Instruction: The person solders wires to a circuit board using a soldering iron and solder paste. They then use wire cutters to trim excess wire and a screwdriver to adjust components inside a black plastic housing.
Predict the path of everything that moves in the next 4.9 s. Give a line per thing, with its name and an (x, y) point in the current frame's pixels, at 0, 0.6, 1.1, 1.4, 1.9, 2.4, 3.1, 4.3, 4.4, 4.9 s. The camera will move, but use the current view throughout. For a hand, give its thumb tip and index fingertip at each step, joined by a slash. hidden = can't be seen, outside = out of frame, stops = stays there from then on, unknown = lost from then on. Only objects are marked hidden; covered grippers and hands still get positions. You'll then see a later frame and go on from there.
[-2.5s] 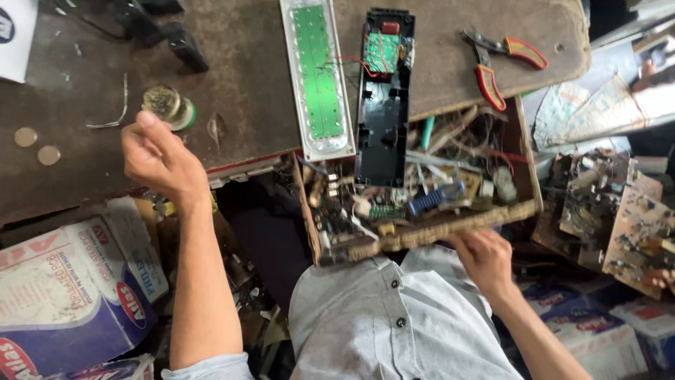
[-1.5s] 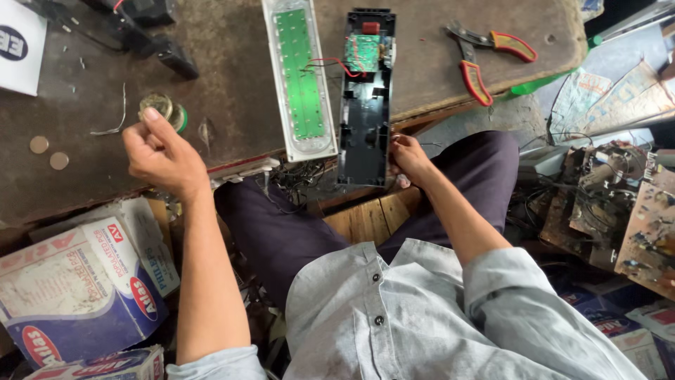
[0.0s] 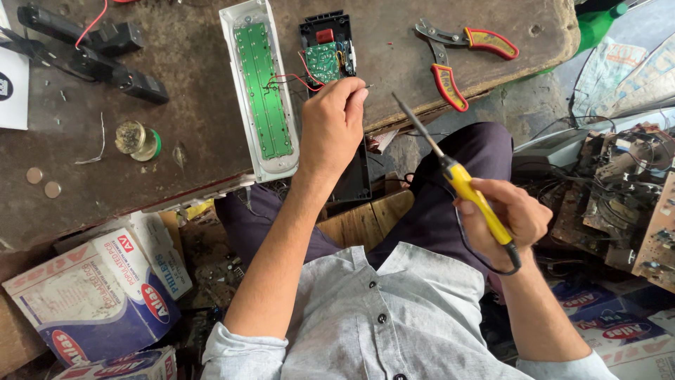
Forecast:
yellow soldering iron: (456, 175) (432, 167) (433, 165) (431, 167) (429, 167) (430, 167) (427, 167) (431, 167) (447, 161) (536, 146)
right hand: (468, 191)/(478, 179) (439, 186)/(448, 171) (440, 184)/(450, 171) (440, 187)/(449, 173) (436, 187)/(445, 171) (437, 186)/(445, 172) (436, 185)/(445, 172) (439, 185)/(448, 172) (455, 179)/(465, 167) (537, 168)/(552, 156)

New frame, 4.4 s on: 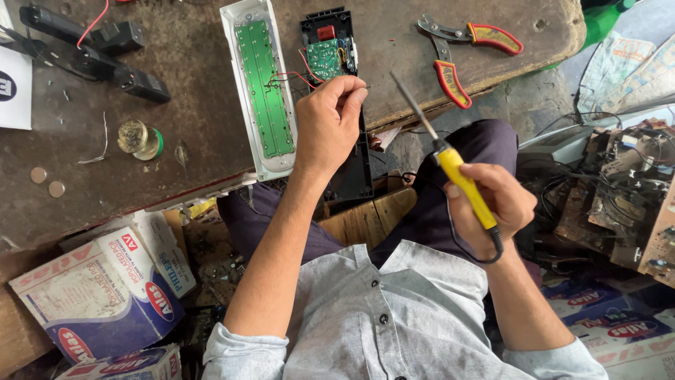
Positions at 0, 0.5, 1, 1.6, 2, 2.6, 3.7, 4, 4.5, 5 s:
yellow soldering iron: (448, 159) (538, 145) (567, 142) (613, 137) (633, 146) (558, 146) (492, 159) (489, 156) (489, 125) (501, 127)
bent piece of silver solder wire: (107, 144) (107, 144) (108, 137) hidden hidden (399, 56) stops
thin red lead wire: (305, 63) (305, 63) (305, 63) (305, 63) (305, 63) (305, 63) (353, 105) (353, 106) (355, 104) (346, 102)
left hand: (363, 90)/(361, 85) (361, 142)/(350, 126) (111, 150)/(93, 146) (222, 72)/(226, 57) outside/(426, 3) (285, 101)/(276, 93) (364, 101)/(363, 97) (365, 102)/(363, 98) (367, 100)/(364, 98) (361, 98)/(358, 98)
right hand: (457, 178)/(467, 165) (539, 166)/(554, 154) (567, 151)/(555, 152) (617, 174)/(632, 161) (642, 176)/(651, 169) (570, 172)/(582, 162) (508, 176)/(509, 169) (504, 172)/(505, 166) (506, 140)/(506, 126) (518, 146)/(521, 136)

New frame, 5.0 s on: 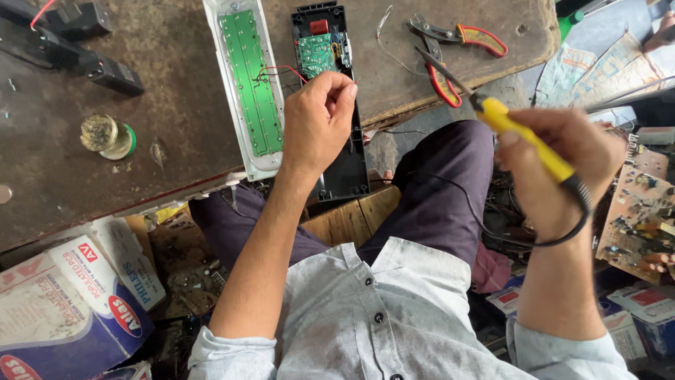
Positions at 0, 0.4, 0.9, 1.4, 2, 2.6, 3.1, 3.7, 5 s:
yellow soldering iron: (496, 114) (440, 157) (432, 156) (434, 158) (432, 158) (431, 159) (430, 158) (429, 159) (466, 137)
left hand: (354, 86)/(349, 87) (352, 85)/(350, 86) (352, 86)/(351, 87) (353, 87)/(352, 88) (354, 87)/(352, 88) (353, 87)/(352, 88) (353, 87)/(353, 88) (354, 86)/(353, 87) (357, 102)/(358, 92)
right hand: (512, 132)/(514, 123) (452, 177)/(462, 162) (444, 177)/(453, 162) (446, 179)/(454, 164) (444, 179)/(451, 164) (442, 180)/(451, 166) (440, 180)/(448, 166) (442, 181)/(451, 166) (477, 154)/(484, 146)

